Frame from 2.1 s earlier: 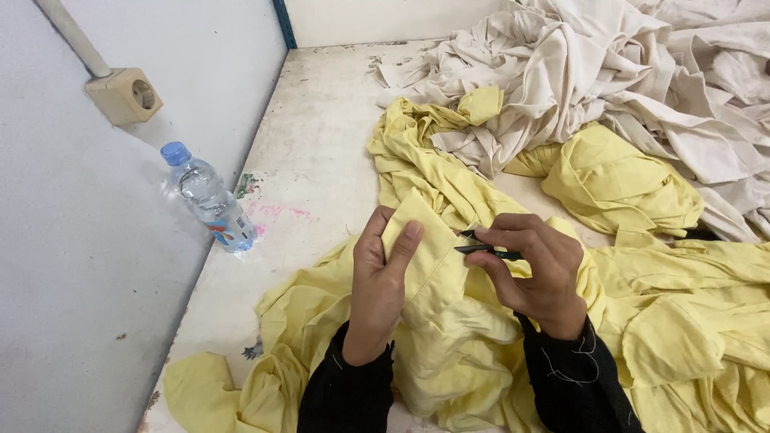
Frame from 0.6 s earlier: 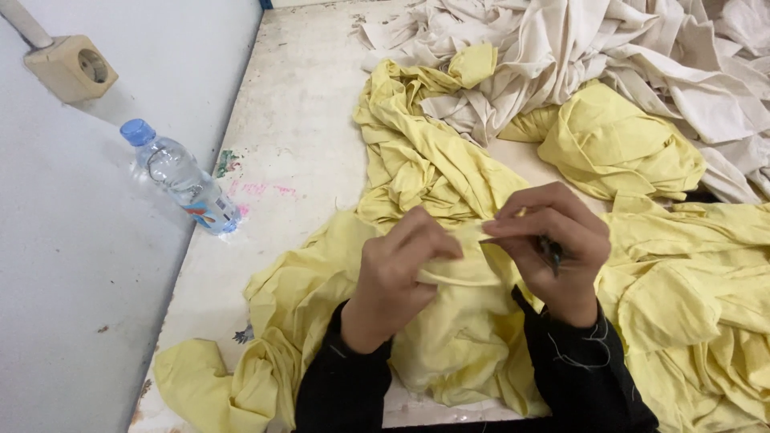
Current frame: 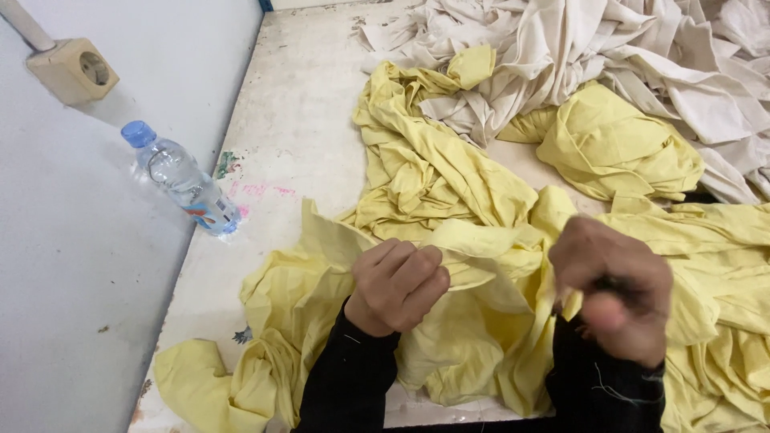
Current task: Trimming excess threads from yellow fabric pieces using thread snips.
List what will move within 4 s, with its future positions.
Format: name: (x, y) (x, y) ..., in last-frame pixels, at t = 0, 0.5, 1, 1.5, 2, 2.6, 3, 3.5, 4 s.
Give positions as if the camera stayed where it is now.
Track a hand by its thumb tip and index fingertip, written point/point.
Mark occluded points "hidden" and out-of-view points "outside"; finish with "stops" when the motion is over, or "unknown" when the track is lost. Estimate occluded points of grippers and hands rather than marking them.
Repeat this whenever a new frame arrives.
black thread snips: (608, 286) (509, 252) (512, 251) (512, 252) (544, 261) (544, 261) (503, 254) (572, 249) (540, 236)
left hand: (420, 245)/(425, 283) (420, 241)/(423, 279) (427, 242)/(425, 283) (432, 246)/(424, 281) (440, 258)/(440, 282) (437, 245)/(438, 283) (445, 248)/(438, 284) (429, 251)/(436, 289) (476, 254)/(450, 242)
right hand: (593, 308)/(556, 305) (481, 257)/(486, 242) (482, 255)/(490, 247) (487, 256)/(489, 251) (483, 251)/(485, 258) (512, 268)/(533, 252) (489, 261)/(503, 252) (543, 246)/(557, 233) (475, 238)/(477, 235)

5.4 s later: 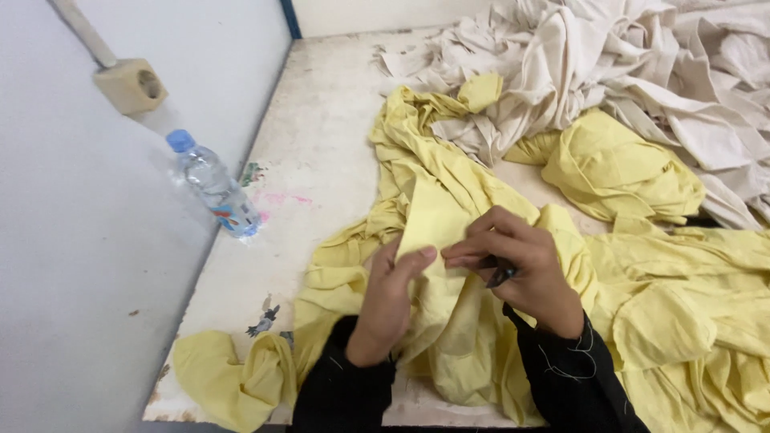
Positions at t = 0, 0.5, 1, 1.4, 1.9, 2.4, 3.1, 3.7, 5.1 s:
black thread snips: (498, 269) outside (507, 397) (486, 389) (499, 420) outside (477, 403) (460, 390) (481, 385)
yellow collared shirt: (443, 301) (400, 344) (423, 357) (414, 349) (415, 348) (409, 340) stops
left hand: (438, 246)/(443, 239) (397, 365)/(400, 346) (426, 407)/(432, 385) (421, 404)/(428, 379) (421, 386)/(430, 373) (411, 349)/(426, 344) (402, 354)/(432, 379) (411, 359)/(436, 397) (402, 364)/(413, 378)
right hand: (448, 255)/(444, 251) outside (490, 402)/(504, 383) (474, 391)/(484, 380) outside/(491, 416) (439, 405)/(436, 405) (459, 417)/(471, 382) (449, 390)/(443, 384) (461, 392)/(471, 365)

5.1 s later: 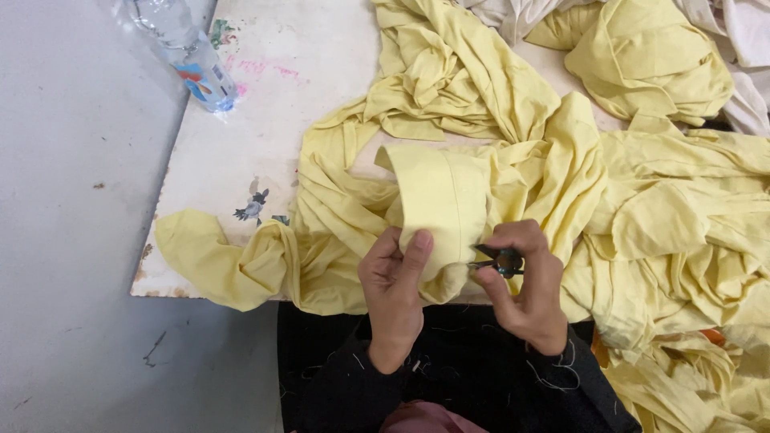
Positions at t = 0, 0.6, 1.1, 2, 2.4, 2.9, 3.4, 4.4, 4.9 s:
black thread snips: (500, 261) (498, 282) (575, 229) (557, 234) (520, 298) (516, 261) (497, 255) (535, 235) (520, 232)
yellow collared shirt: (427, 216) (434, 218) (450, 236) (456, 244) (457, 230) (457, 233) (451, 228) (456, 244) (450, 241)
left hand: (424, 236)/(432, 252) (438, 238)/(438, 260) (494, 281)/(478, 232) (467, 260)/(457, 252) (485, 272)/(479, 269) (470, 261)/(470, 253) (469, 262)/(476, 256) (468, 253)/(463, 210) (462, 235)/(463, 230)
right hand: (479, 267)/(492, 243) (460, 307)/(505, 242) (517, 234)/(525, 224) (510, 202)/(516, 177) (489, 263)/(480, 254) (491, 269)/(509, 239) (476, 258)/(490, 243) (481, 228)/(484, 214) (462, 222)/(458, 220)

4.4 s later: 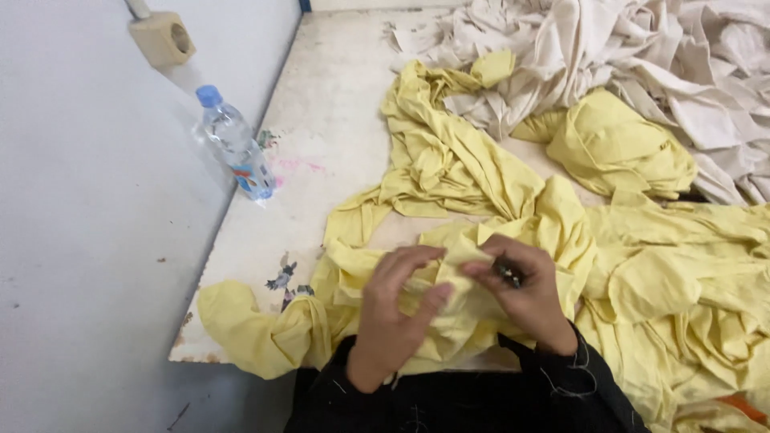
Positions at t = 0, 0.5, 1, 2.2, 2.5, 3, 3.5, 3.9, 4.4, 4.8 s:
black thread snips: (509, 274) (490, 267) (477, 255) (490, 293) (499, 265) (518, 184) (487, 212) (525, 174) (569, 159) (516, 185)
yellow collared shirt: (445, 283) (438, 278) (443, 285) (471, 224) (483, 197) (443, 199) (453, 185) (450, 211) stops
left hand: (452, 285)/(448, 254) (446, 272)/(448, 269) (436, 264)/(439, 267) (421, 164)/(402, 158) (476, 180)/(435, 102) (402, 147)/(364, 98) (483, 165)/(506, 200) (411, 190)/(408, 187) (450, 166)/(452, 154) (429, 170)/(441, 136)
right hand: (466, 270)/(467, 259) (446, 262)/(442, 260) (434, 251)/(439, 258) (462, 265)/(454, 254) (469, 241)/(458, 234) (505, 189)/(488, 162) (475, 193)/(480, 182) (491, 188)/(487, 122) (529, 135)/(546, 112) (471, 172)/(471, 154)

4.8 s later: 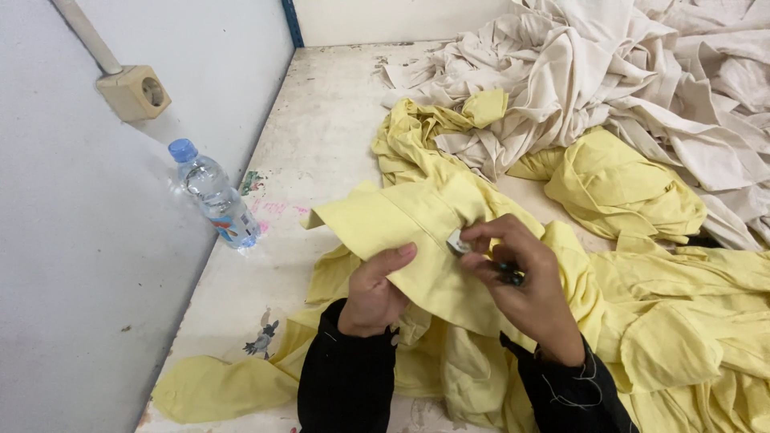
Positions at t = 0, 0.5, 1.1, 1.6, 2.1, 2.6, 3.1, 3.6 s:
black thread snips: (509, 273) (548, 274) (521, 274) (454, 265) (492, 266) (570, 252) (517, 422) (599, 369)
yellow collared shirt: (433, 301) (436, 294) (430, 289) (423, 291) (429, 294) (411, 334) (383, 354) (367, 368)
left hand: (413, 247)/(426, 206) (431, 257)/(428, 220) (419, 249)/(398, 201) (413, 243)/(391, 205) (403, 247)/(391, 206) (390, 353)/(387, 338) (404, 385)/(393, 356) outside/(381, 421)
right hand: (458, 255)/(458, 237) (497, 239)/(495, 235) (499, 247)/(482, 227) (445, 270)/(454, 254) (442, 270)/(448, 265) (516, 240)/(508, 218) (503, 374)/(472, 391) (573, 315)/(582, 320)

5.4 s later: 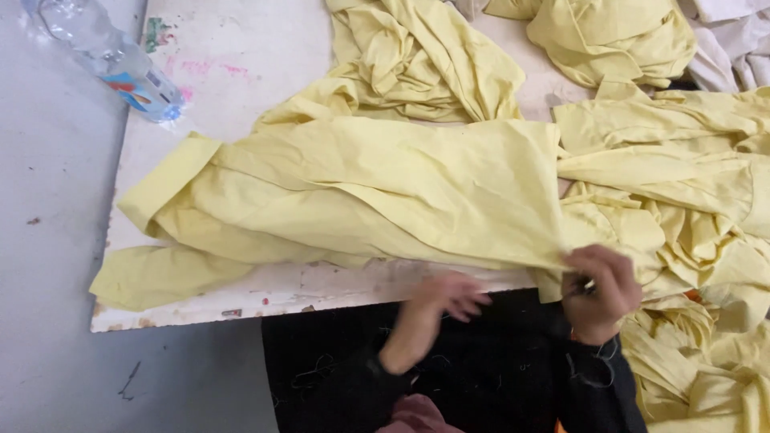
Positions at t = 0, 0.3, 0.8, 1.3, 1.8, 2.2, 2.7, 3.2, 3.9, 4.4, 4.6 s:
black thread snips: (582, 285) (591, 311) (615, 289) (583, 304) (562, 310) (539, 296) (554, 303) (570, 286) (518, 270) (558, 280) (555, 287)
yellow collared shirt: (355, 198) (367, 197) (377, 202) (373, 203) (366, 205) (363, 205) (355, 208) stops
left hand: (440, 281)/(466, 285) (508, 241)/(515, 232) (488, 257)/(470, 222) (510, 277)/(503, 261) (496, 273)/(457, 230) (493, 280)/(446, 237) (489, 273)/(459, 244) (479, 273)/(425, 234) (483, 276)/(430, 233) (445, 304)/(448, 324) (480, 322)/(455, 292)
right hand: (576, 251)/(566, 257) (560, 277)/(559, 276) (577, 264)/(568, 279) (542, 277)/(540, 273) (512, 275)/(526, 267) (510, 273)/(514, 271) (504, 266)/(512, 261) (546, 275)/(558, 264) (514, 268)/(525, 268) (521, 268)/(522, 281) (520, 277)/(524, 296)

